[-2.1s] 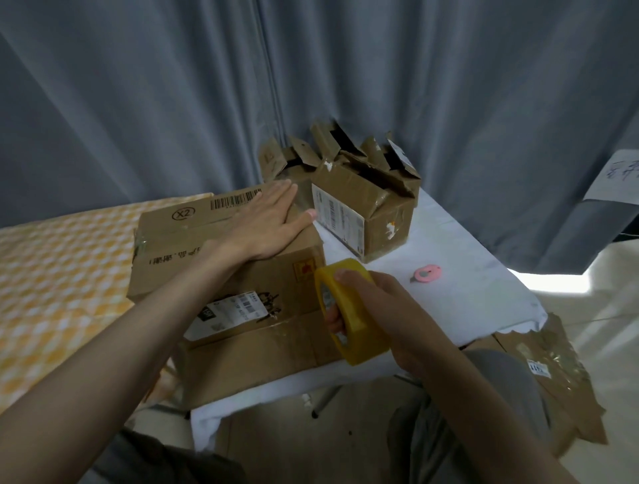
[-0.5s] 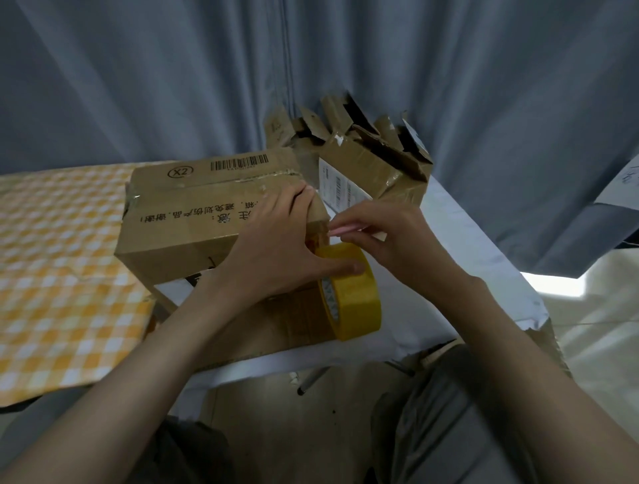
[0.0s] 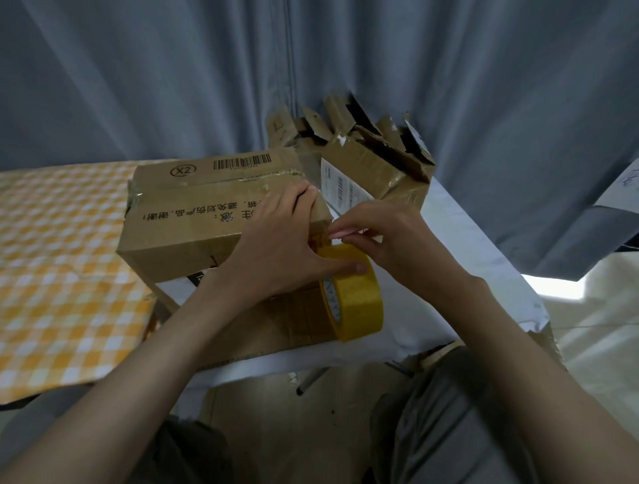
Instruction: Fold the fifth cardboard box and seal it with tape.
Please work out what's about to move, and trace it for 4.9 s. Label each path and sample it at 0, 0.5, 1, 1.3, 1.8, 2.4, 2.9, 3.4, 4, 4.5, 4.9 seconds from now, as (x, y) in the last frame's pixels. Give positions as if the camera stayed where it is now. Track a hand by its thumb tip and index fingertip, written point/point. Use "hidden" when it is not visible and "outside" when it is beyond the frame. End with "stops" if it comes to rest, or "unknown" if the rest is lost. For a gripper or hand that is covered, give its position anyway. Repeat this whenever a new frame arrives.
yellow packing tape roll: (351, 292) (353, 291) (352, 292) (352, 301) (363, 302) (376, 300) (374, 298) (399, 286) (376, 271) stops
small pink box cutter: (344, 233) (396, 224) hidden hidden hidden hidden (395, 260) hidden hidden hidden hidden
left hand: (363, 264)/(315, 183) (365, 263)/(315, 182) (365, 263)/(316, 182) (365, 273)/(313, 183) (350, 216)/(315, 192) (391, 259)/(381, 243) (371, 252)/(368, 257) (389, 232)/(376, 235) (338, 214)/(325, 187) (332, 232)/(318, 199) (330, 229)/(317, 201)
right hand: (343, 235)/(333, 227) (381, 224)/(383, 220) (340, 233)/(338, 239) (330, 256)/(328, 256) (360, 249)/(359, 246) (387, 254)/(377, 249) (379, 278)/(391, 236) (405, 261)/(408, 255) (355, 295)/(347, 250) (353, 214)/(353, 212) (327, 211)/(331, 215)

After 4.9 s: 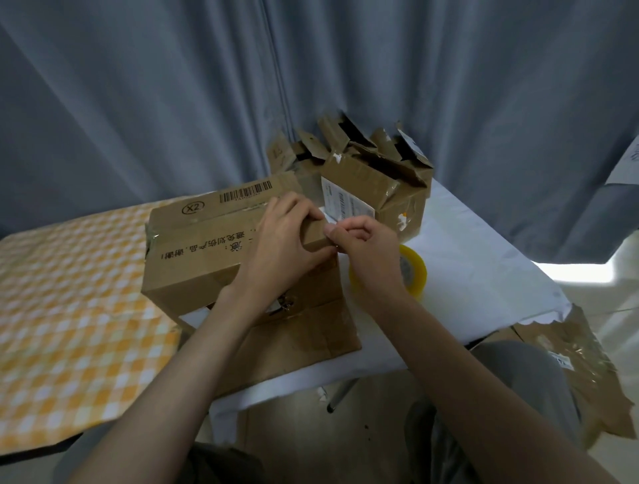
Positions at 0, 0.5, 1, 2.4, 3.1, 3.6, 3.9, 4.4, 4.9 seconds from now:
large cardboard box with X2 mark: (246, 277) (246, 275) (249, 273) (257, 276) (254, 275) (251, 275) (221, 267) (217, 251) (231, 248)
left hand: (335, 244)/(319, 220) (334, 241)/(320, 220) (320, 217)/(330, 217) (316, 193)/(316, 200) (310, 181)/(304, 182) (255, 182)/(238, 191) (205, 170)/(200, 179) (184, 214)/(187, 209) (228, 236)/(202, 209)
right hand: (329, 227)/(334, 231) (321, 219)/(325, 214) (323, 220)/(330, 230) (310, 215)/(312, 209) (314, 222)/(324, 228) (317, 222)/(325, 228) (295, 186)/(300, 196) (255, 215)/(277, 210) (288, 213)/(283, 212)

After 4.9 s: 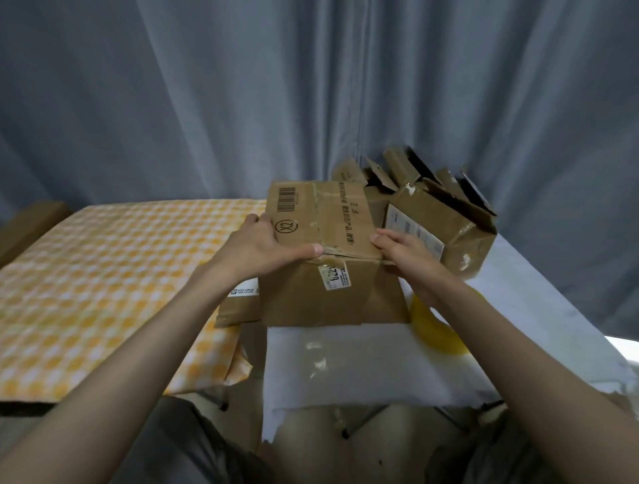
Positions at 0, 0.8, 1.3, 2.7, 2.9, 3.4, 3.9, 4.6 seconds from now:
large cardboard box with X2 mark: (321, 257) (319, 252) (315, 247) stops
yellow packing tape roll: (447, 319) (440, 309) (436, 277) (429, 320) (431, 302) (420, 243) (408, 249) (424, 258)
left hand: (323, 246)/(292, 218) (313, 241)/(277, 211) (382, 244)/(385, 222) (378, 235)/(369, 234) (299, 205)/(290, 206) (260, 225)/(248, 229) (261, 243)/(248, 250) (378, 261)/(366, 220)
right hand: (370, 235)/(362, 233) (437, 342)/(426, 307) (437, 297)/(446, 284) (458, 286)/(429, 284) (434, 317)/(426, 271) (436, 244)/(417, 206) (425, 248)/(403, 216) (427, 254)/(410, 224)

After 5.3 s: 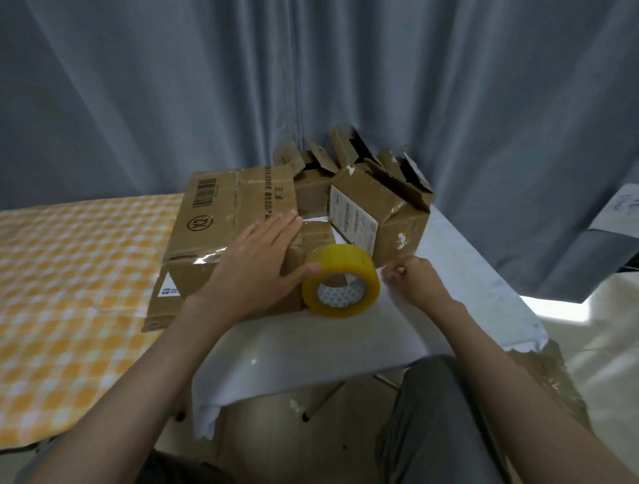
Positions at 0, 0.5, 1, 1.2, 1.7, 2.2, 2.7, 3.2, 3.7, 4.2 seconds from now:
large cardboard box with X2 mark: (238, 250) (248, 243) stops
yellow packing tape roll: (340, 280) (343, 280) (338, 282) (336, 283) (343, 281) (343, 283) (343, 282) (355, 273) (366, 280) (365, 280)
small pink box cutter: (390, 271) (406, 271) (343, 257) (332, 255) (412, 258) hidden hidden hidden hidden hidden
left hand: (319, 264)/(302, 214) (330, 245)/(303, 220) (342, 247)/(308, 227) (342, 241)/(308, 228) (344, 251)/(310, 230) (342, 252)/(311, 230) (338, 252)/(309, 228) (310, 247)/(313, 229) (342, 220)/(335, 219) (355, 228)/(349, 232)
right hand: (391, 272)/(387, 276) (405, 270)/(409, 271) (344, 248)/(351, 247) (334, 243)/(338, 247) (405, 253)/(401, 259) (335, 243)/(324, 236) (331, 257)/(314, 253) (327, 248)/(320, 252) (362, 238)/(350, 241) (370, 247)/(364, 220)

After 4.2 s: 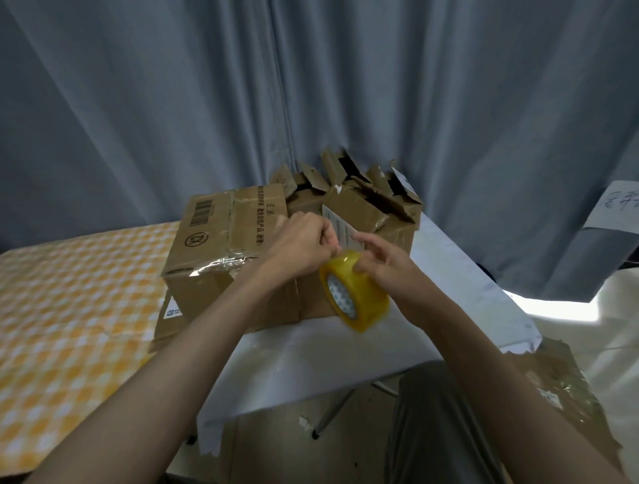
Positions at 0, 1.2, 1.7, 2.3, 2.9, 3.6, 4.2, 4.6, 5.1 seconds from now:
large cardboard box with X2 mark: (232, 259) (232, 259) (236, 270) (228, 272) stops
yellow packing tape roll: (353, 290) (410, 292) (400, 291) stops
left hand: (340, 243)/(334, 246) (320, 219)/(317, 219) (267, 252)/(264, 241) (261, 253)/(258, 244) (150, 273)/(173, 258) (178, 277)/(176, 281) (203, 276)/(196, 269) (235, 275)/(228, 258) (232, 273)/(226, 263)
right hand: (355, 259)/(348, 234) (400, 304)/(386, 273) (301, 242)/(297, 243) (297, 267)/(287, 256) (297, 268)/(291, 259) (293, 266)/(295, 265) (285, 266)/(285, 260) (261, 271)/(275, 256) (259, 269)/(266, 260)

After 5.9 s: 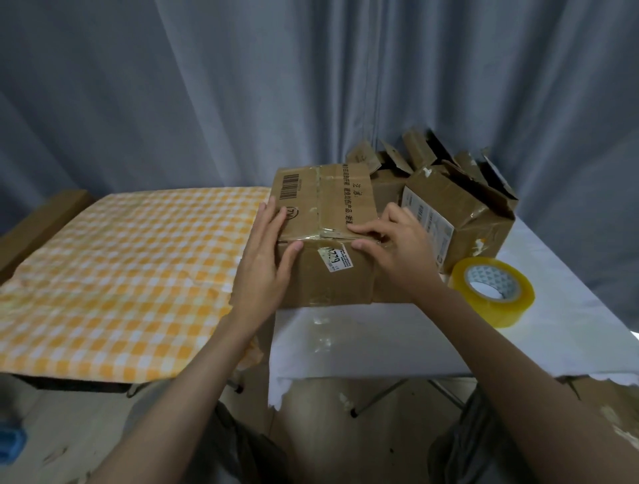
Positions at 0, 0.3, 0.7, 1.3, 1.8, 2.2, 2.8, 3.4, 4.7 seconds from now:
large cardboard box with X2 mark: (323, 237) (323, 238) (320, 237) (321, 237) (321, 241) (324, 235) (317, 205) (333, 237) (338, 246)
left hand: (297, 238)/(280, 205) (278, 236)/(252, 208) (340, 235)/(322, 204) (340, 181)/(330, 170) (345, 170)/(318, 177) (297, 182)/(276, 177) (282, 138)/(267, 132) (269, 176)/(273, 201) (233, 200)/(195, 197)
right hand: (354, 238)/(353, 221) (355, 237)/(354, 221) (353, 241)/(354, 225) (330, 248)/(356, 234) (336, 244)/(349, 235) (369, 202)/(368, 200) (368, 146)/(375, 137) (410, 171)/(382, 196) (447, 198)/(431, 203)

